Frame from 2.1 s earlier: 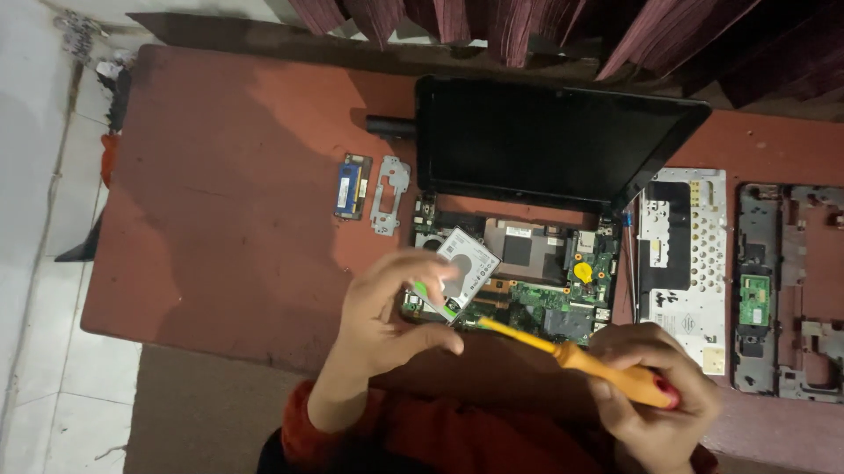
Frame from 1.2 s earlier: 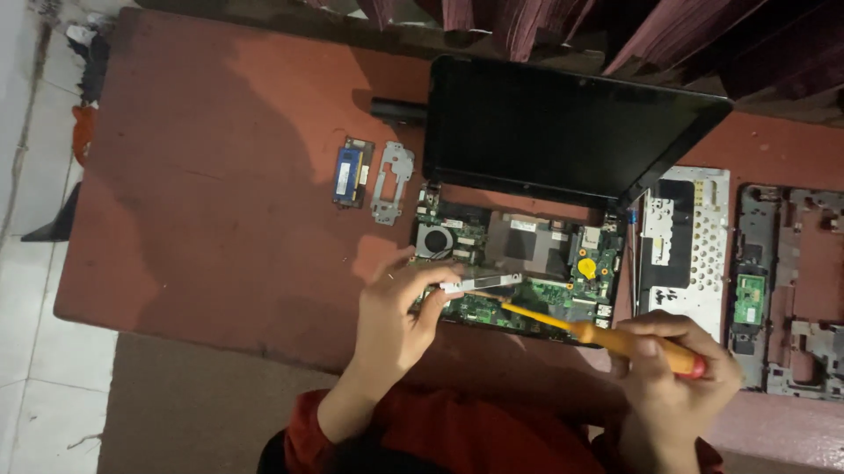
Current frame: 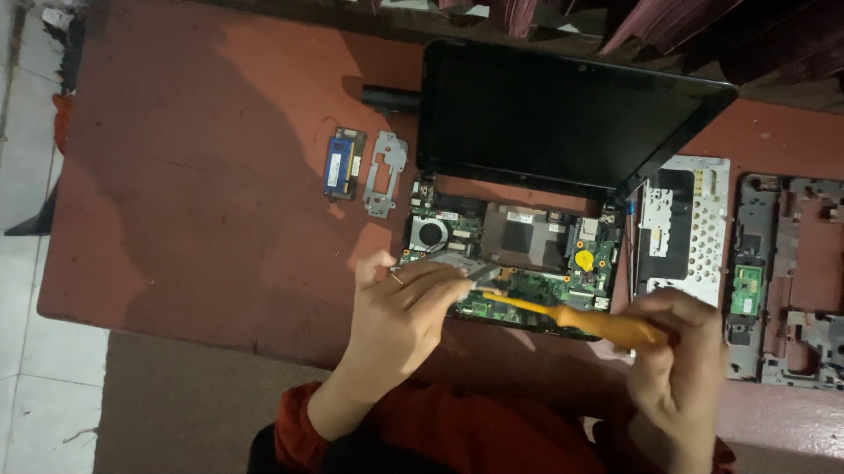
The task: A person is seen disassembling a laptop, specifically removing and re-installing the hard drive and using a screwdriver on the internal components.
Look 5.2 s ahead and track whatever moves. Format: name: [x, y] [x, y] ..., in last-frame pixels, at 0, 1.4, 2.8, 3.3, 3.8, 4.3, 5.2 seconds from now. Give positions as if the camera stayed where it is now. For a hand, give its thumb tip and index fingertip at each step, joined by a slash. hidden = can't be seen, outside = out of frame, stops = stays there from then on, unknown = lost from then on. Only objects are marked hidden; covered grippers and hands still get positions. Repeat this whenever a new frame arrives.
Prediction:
yellow screwdriver with red cap: [587, 321] [580, 316] [584, 346] [706, 379] [613, 318] [632, 328] [632, 328]
silver hard drive in metal caddy: [460, 269] [458, 266] [479, 266] [490, 277] [505, 301] [498, 344] [524, 243]
left hand: [450, 277]/[468, 288] [442, 270]/[462, 280] [458, 271]/[476, 288] [477, 294]/[485, 305] [487, 313]/[487, 315] [482, 281]/[489, 282] [505, 260]/[483, 196]
right hand: [655, 342]/[647, 309] [610, 349]/[659, 332] [620, 386]/[680, 380] [775, 402]/[787, 384] [634, 276]/[643, 295] [513, 328]/[510, 277] [546, 238]/[545, 240]

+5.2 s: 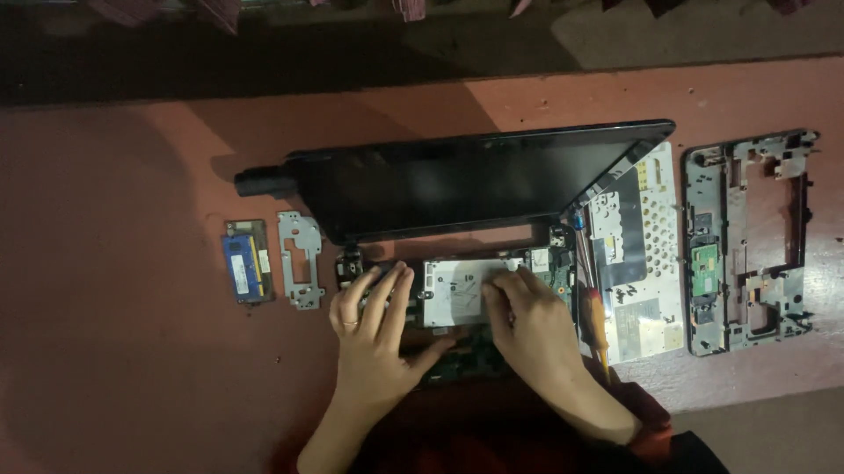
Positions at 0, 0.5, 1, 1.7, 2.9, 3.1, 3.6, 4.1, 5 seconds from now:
yellow screwdriver with red cap: [597, 327] [597, 327] [597, 327] [597, 327] [597, 327] [597, 327] [597, 327] [593, 312] outside
silver hard drive in metal caddy: [472, 290] [477, 287] [478, 286] [479, 287] [492, 282] stops
left hand: [453, 339]/[411, 272] [449, 328]/[421, 279] [451, 325]/[428, 278] [452, 325]/[428, 278] [274, 374]/[245, 366] [265, 379]/[250, 367] [249, 369]/[251, 374] [314, 406]/[328, 391] [599, 443]/[612, 442]
right hand: [492, 290]/[492, 290] [495, 283]/[499, 284] [495, 284]/[501, 284] [496, 285]/[500, 287] [508, 306]/[515, 293] [537, 301]/[538, 287] [559, 297]/[563, 286] [589, 337]/[609, 304] outside

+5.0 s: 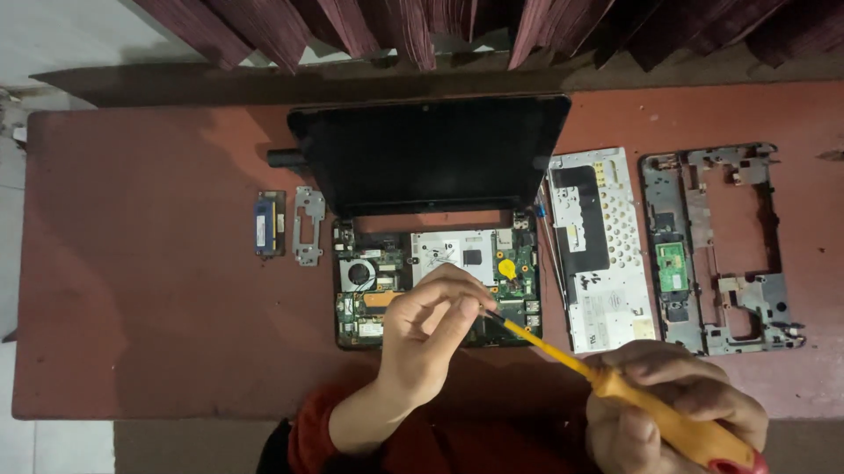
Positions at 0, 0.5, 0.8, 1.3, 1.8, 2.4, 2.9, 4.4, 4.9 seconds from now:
yellow screwdriver with red cap: [633, 398] [624, 383] [633, 317] [554, 236] [514, 224] [519, 216] [522, 216] [515, 220] [518, 224]
left hand: [474, 302]/[490, 309] [474, 290]/[488, 289] [468, 259]/[478, 236] [470, 253]/[468, 230] [460, 248]/[468, 226] [500, 224]/[522, 196] [506, 225]/[524, 197] [505, 223]/[519, 218] [416, 236]/[416, 206]
right hand: [633, 418]/[672, 396] [611, 388]/[653, 366] [641, 295]/[710, 332] [522, 221]/[559, 221] [506, 224]/[518, 199] [518, 217]/[510, 193] [521, 222]/[513, 193] [503, 243]/[492, 183] [502, 193]/[547, 239]

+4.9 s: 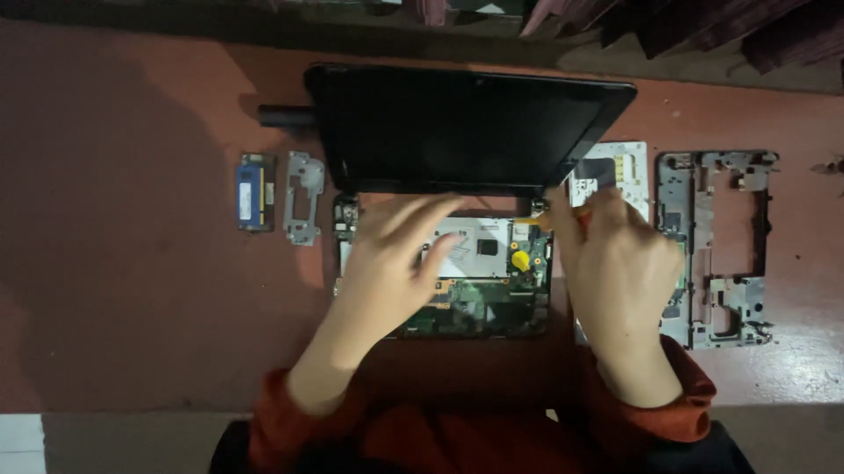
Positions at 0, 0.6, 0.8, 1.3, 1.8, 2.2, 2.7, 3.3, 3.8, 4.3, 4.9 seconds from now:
yellow screwdriver with red cap: [547, 221] [560, 222] [556, 236] [522, 241] [445, 263] [465, 331] [527, 367] [608, 316] [584, 297] [553, 295] [559, 296]
left hand: [458, 235]/[462, 201] [262, 326]/[240, 296] [267, 320]/[250, 295] [255, 295]/[248, 283] [260, 287]/[264, 283] [316, 305]/[337, 308] [361, 323]/[382, 318] [449, 290]/[455, 257] [485, 303]/[488, 276] [523, 320]/[535, 271] [558, 330]/[570, 282]
right hand: [548, 191]/[592, 246] [559, 224]/[585, 204] [534, 227]/[563, 233] [526, 223]/[550, 221] [456, 257]/[483, 245] [488, 327]/[521, 314] [552, 378]/[597, 363] [613, 295]/[680, 311] [577, 285]/[613, 291] [540, 300]/[586, 309] [538, 288]/[602, 311]

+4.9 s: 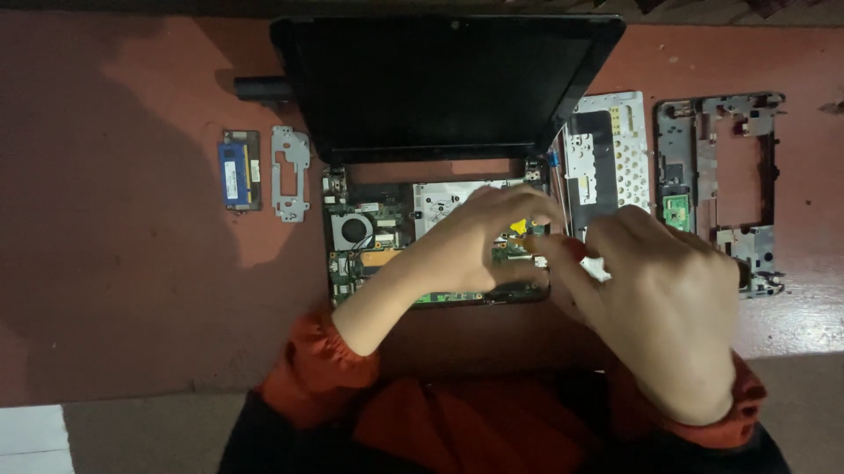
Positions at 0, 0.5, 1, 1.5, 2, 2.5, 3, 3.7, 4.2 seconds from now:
yellow screwdriver with red cap: [551, 246] [552, 246] [549, 247] [547, 246] [551, 246] [556, 245] [539, 244] [456, 235] [431, 227]
left hand: [553, 283]/[563, 233] [550, 286]/[570, 196] [546, 274]/[576, 194] [543, 280]/[577, 213] [518, 245]/[532, 255] [402, 235]/[404, 196] [405, 240]/[401, 195] [398, 238]/[395, 219] [399, 233]/[395, 210]
right hand: [529, 239]/[597, 259] [529, 237]/[601, 252] [546, 261]/[557, 244] [543, 264]/[571, 245] [554, 288]/[523, 258] [538, 262]/[570, 223] [525, 251]/[554, 240] [459, 232]/[480, 223] [430, 245]/[440, 217]

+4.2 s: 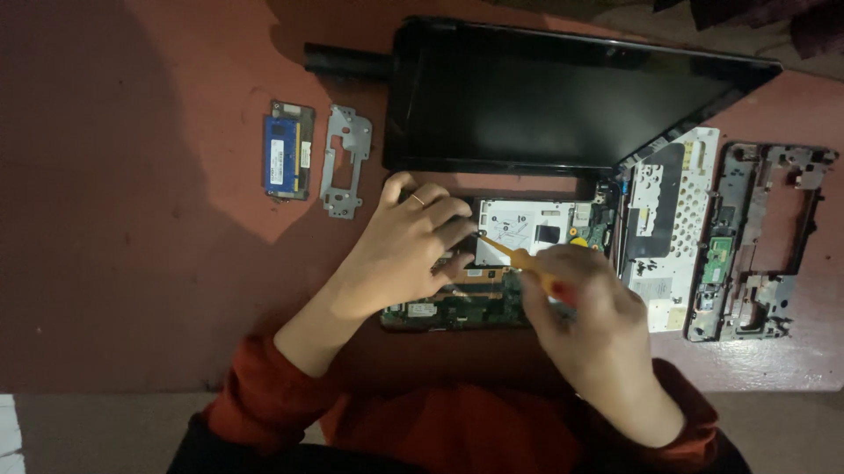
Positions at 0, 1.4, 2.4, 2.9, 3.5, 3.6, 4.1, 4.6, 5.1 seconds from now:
yellow screwdriver with red cap: [533, 266] hidden [516, 275] [511, 280] [759, 306] [807, 323] [633, 319] [624, 278] [624, 278]
left hand: [470, 253]/[467, 225] [498, 254]/[509, 262] [511, 283]/[507, 251] [467, 259]/[508, 219] [443, 298]/[434, 259] [446, 296]/[434, 256] [463, 294]/[435, 237] [464, 297]/[431, 235] [473, 296]/[443, 234]
right hand: [523, 282]/[551, 259] [520, 301]/[447, 266] [504, 288]/[550, 287] [529, 301]/[510, 276] [785, 320]/[789, 321] [843, 337]/[815, 338] [628, 279]/[635, 303] [597, 296]/[619, 279] [612, 307]/[617, 291]

